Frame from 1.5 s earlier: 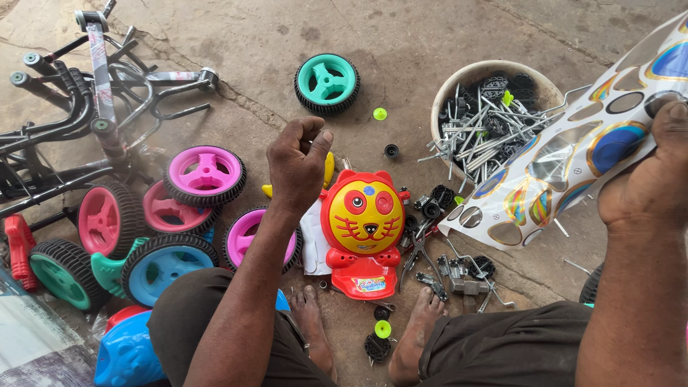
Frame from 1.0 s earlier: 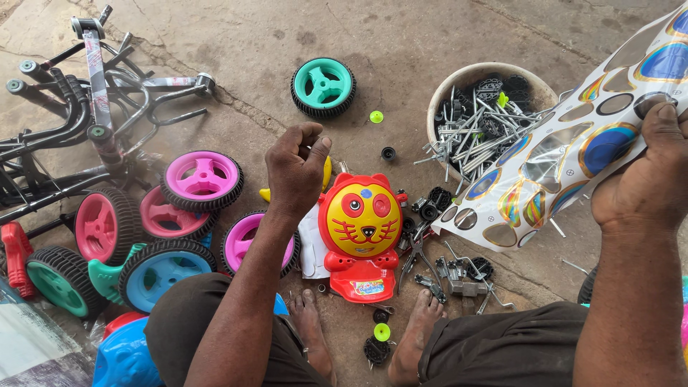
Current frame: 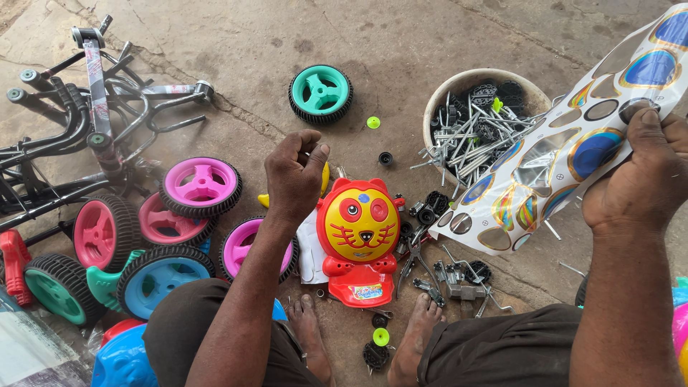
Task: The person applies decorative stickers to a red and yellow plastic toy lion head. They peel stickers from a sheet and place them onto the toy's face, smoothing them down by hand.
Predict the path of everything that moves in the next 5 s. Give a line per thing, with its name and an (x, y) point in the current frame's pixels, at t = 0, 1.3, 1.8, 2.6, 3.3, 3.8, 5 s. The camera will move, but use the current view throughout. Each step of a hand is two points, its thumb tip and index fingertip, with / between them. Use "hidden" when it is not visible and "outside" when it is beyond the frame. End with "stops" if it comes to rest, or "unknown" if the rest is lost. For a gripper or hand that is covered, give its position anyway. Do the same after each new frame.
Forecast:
partly used sticker sheet: (561, 148) (565, 142) (575, 152) (578, 154) (581, 155) (579, 156) (480, 150)
left hand: (324, 146)/(319, 137) (359, 258)/(361, 249) (371, 208)/(368, 193) (373, 182)/(370, 179) (368, 181)/(365, 178) (362, 176)/(359, 174) (383, 156)/(399, 160)
right hand: (644, 113)/(629, 107) (638, 118)/(627, 110) (656, 123)/(643, 116) (659, 129)/(645, 122) (660, 132)/(645, 127) (656, 133)/(642, 127) (556, 149)/(541, 143)

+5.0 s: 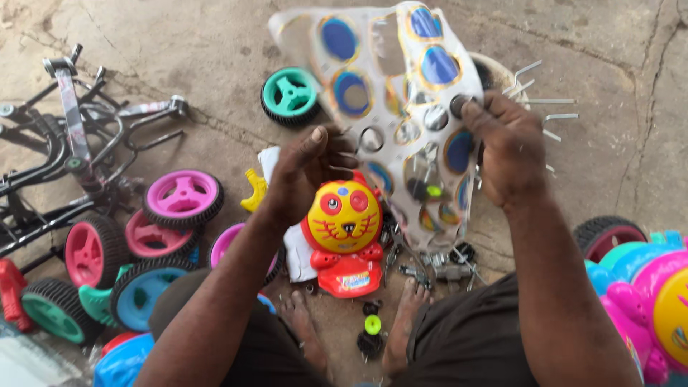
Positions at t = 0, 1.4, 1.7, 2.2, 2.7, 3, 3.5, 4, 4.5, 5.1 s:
partly used sticker sheet: (403, 118) (495, 168) (515, 154) (510, 172) (522, 173) (563, 171) outside outside stops
rolled white sticker sheet: (292, 231) (292, 231) (292, 231) (285, 196) (260, 136) (349, 132) (401, 325) (450, 291) (442, 287) (388, 334)
left hand: (316, 136)/(336, 139) (279, 163)/(283, 150) (260, 196)/(254, 198) (301, 198)/(281, 195) (283, 146)/(264, 133) (364, 162)/(348, 119) (345, 227)/(347, 188) (398, 241)/(395, 203) (334, 255)/(379, 213) (384, 260)/(363, 216)
right hand: (468, 107)/(455, 104) (573, 175)/(577, 166) (533, 153)/(532, 131) (533, 157)/(535, 146) (606, 177)/(597, 164) outside outside outside (358, 313)/(416, 237) (369, 340)/(390, 265)

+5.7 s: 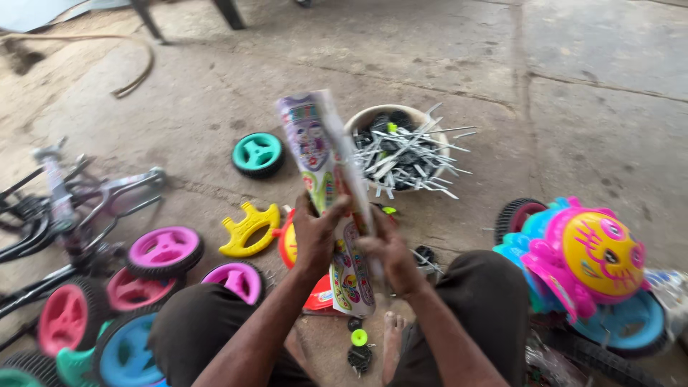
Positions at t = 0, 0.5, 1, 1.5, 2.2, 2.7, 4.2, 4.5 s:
rolled white sticker sheet: (331, 202) (594, 228) outside outside outside outside hidden hidden
folded sticker sheet with eye decals: outside outside outside outside outside (595, 276) (338, 190) (337, 188)
left hand: (342, 199)/(328, 187) (513, 263)/(496, 205) outside/(583, 362) outside/(588, 384) outside/(593, 377) (550, 281)/(550, 261) (337, 194)/(322, 186) (336, 201)/(330, 196)
right hand: (361, 242)/(362, 208) (468, 307)/(518, 255) (602, 383)/(575, 361) outside outside (557, 331)/(576, 320) (349, 205)/(345, 190) (356, 200)/(353, 187)

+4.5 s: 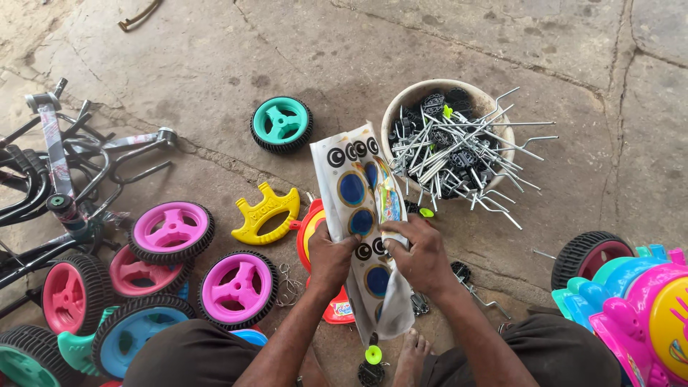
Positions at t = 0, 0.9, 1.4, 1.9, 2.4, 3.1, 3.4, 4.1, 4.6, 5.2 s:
folded sticker sheet with eye decals: (363, 226) (365, 221) (374, 227) (370, 228) (366, 230) (389, 242) (399, 244) (381, 233) (385, 228) (367, 219)
round black and white eye sticker: (363, 252) (369, 235) hidden hidden hidden hidden hidden (372, 241) stops
left hand: (359, 234)/(352, 224) (358, 234)/(354, 218) (369, 244)/(366, 227) (369, 244)/(365, 226) (365, 236)/(363, 223) (375, 249)/(375, 231) (381, 250)/(380, 232) (368, 243)/(361, 225) stops
right hand: (386, 245)/(384, 224) (367, 252)/(375, 229) (376, 251)/(379, 237) (383, 244)/(382, 236) (377, 248)/(376, 237) (387, 255)/(377, 244) (393, 257)/(389, 245) (387, 260)/(383, 236) (378, 256)/(384, 235) (379, 249)/(382, 238)

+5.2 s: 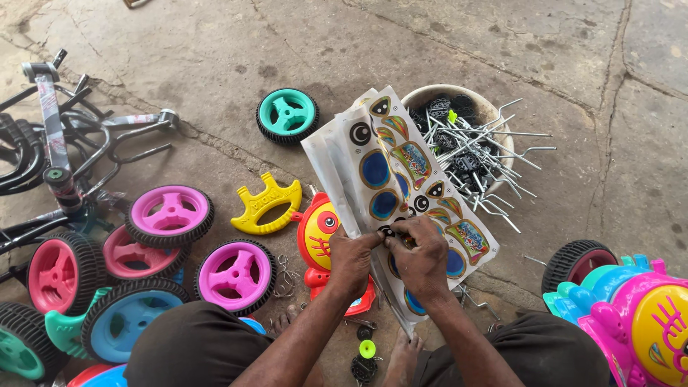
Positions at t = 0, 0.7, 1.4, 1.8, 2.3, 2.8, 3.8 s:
folded sticker sheet with eye decals: (396, 204) (391, 211) (390, 217) (389, 206) outside outside hidden
round black and white eye sticker: (386, 232) (384, 233) (385, 239) hidden hidden hidden (366, 238)
left hand: (382, 233)/(376, 218) (381, 236)/(376, 217) (378, 232)/(379, 224) (370, 223)/(372, 214) (595, 374)/(608, 338) outside (331, 232)/(325, 225)
right hand: (389, 240)/(393, 229) (389, 240)/(391, 226) (394, 243)/(397, 237) (409, 242)/(411, 238) outside/(678, 313) outside (372, 231)/(369, 234)

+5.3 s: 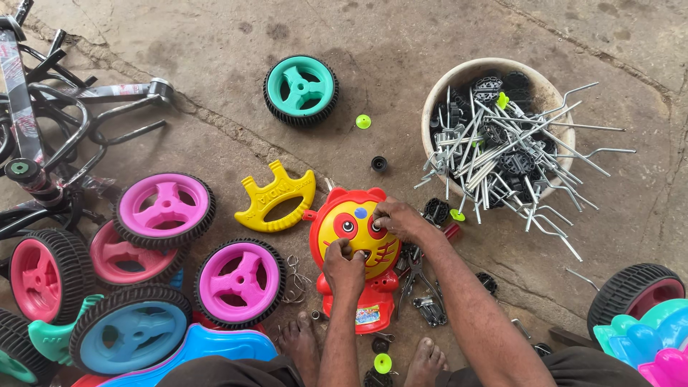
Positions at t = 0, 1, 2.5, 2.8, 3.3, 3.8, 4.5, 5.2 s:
red and yellow plastic lion head: (358, 249) (356, 248) (502, 253) outside (685, 344) stops
rolled white sticker sheet: outside outside outside outside outside outside hidden (413, 374)
round black and white eye sticker: (377, 225) (377, 224) hidden outside outside outside hidden hidden
left hand: (363, 243)/(346, 231) (364, 250)/(346, 235) (384, 295)/(380, 286) (475, 320)/(473, 300) (448, 317)/(443, 300) outside outside (413, 277)/(411, 245)
right hand: (374, 223)/(376, 218) (369, 217)/(385, 201) outside outside outside outside outside (453, 257)/(444, 227)

